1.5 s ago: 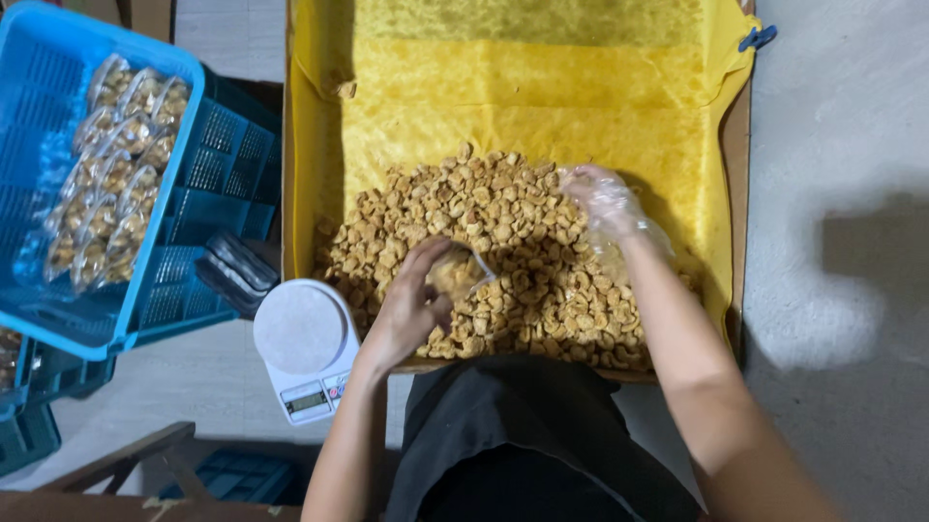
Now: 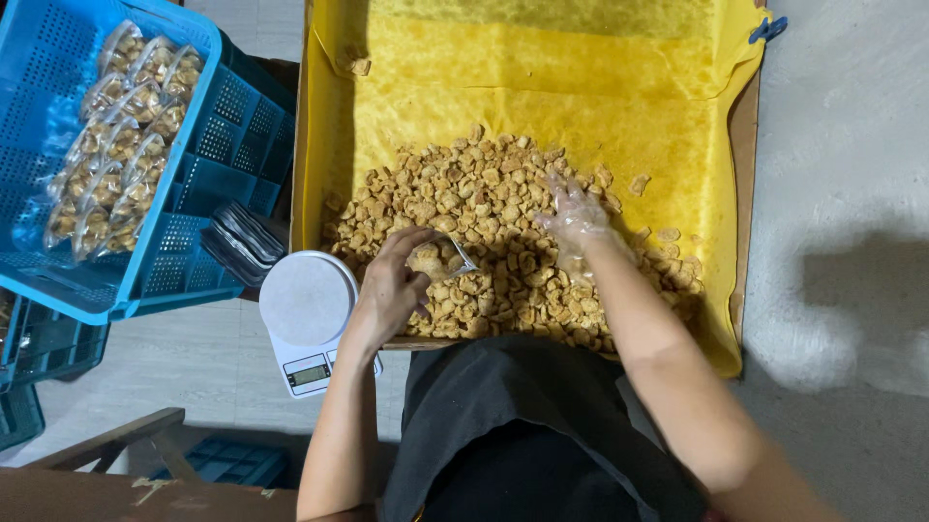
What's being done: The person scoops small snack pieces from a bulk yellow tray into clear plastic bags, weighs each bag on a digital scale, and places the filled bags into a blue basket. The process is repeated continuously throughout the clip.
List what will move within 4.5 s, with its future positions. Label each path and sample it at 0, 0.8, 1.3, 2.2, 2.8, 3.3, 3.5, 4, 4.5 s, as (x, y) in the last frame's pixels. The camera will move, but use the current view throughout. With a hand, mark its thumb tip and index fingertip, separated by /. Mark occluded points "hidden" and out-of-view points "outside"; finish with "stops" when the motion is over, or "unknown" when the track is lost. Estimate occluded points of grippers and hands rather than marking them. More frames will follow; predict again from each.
clear plastic bag of snacks: (440, 258) (467, 243) (476, 242) (429, 255) (453, 250) (481, 238) (483, 238) (498, 229) (467, 243)
handful of golden snack pieces: hidden hidden hidden hidden (546, 232) (507, 219) (507, 217) hidden hidden
left hand: (421, 281)/(432, 237) (447, 268)/(461, 217) (490, 254)/(480, 199) (415, 270)/(425, 226) (436, 274)/(450, 224) (487, 248)/(488, 212) (481, 250)/(487, 208) (479, 242)/(494, 205) (451, 266)/(459, 219)
right hand: (534, 221)/(552, 174) (552, 220)/(550, 208) (494, 264)/(462, 221) (526, 253)/(520, 203) (545, 245)/(530, 225) (511, 246)/(491, 214) (490, 240)/(479, 206) (566, 168)/(541, 149) (660, 177)/(669, 162)

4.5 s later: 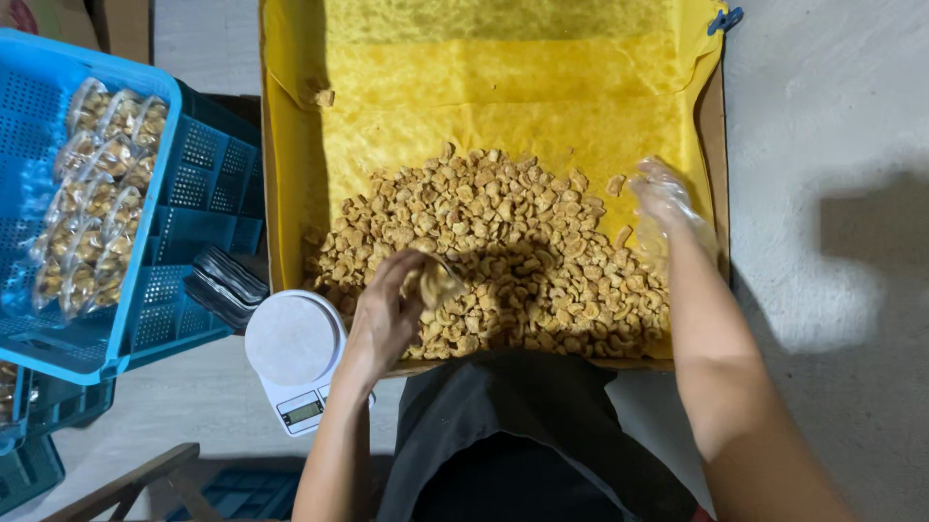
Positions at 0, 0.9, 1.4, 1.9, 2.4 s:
clear plastic bag of snacks: (434, 281) (468, 266) (448, 287) (370, 307) (216, 374)
left hand: (419, 305)/(424, 258) (455, 286)/(458, 242) (427, 307)/(439, 258) (348, 327)/(355, 285) (168, 418)/(147, 371)
right hand: (630, 186)/(638, 170) (552, 255)/(506, 205) (555, 247)/(533, 183) (509, 242)/(509, 223) (487, 240)/(483, 224)

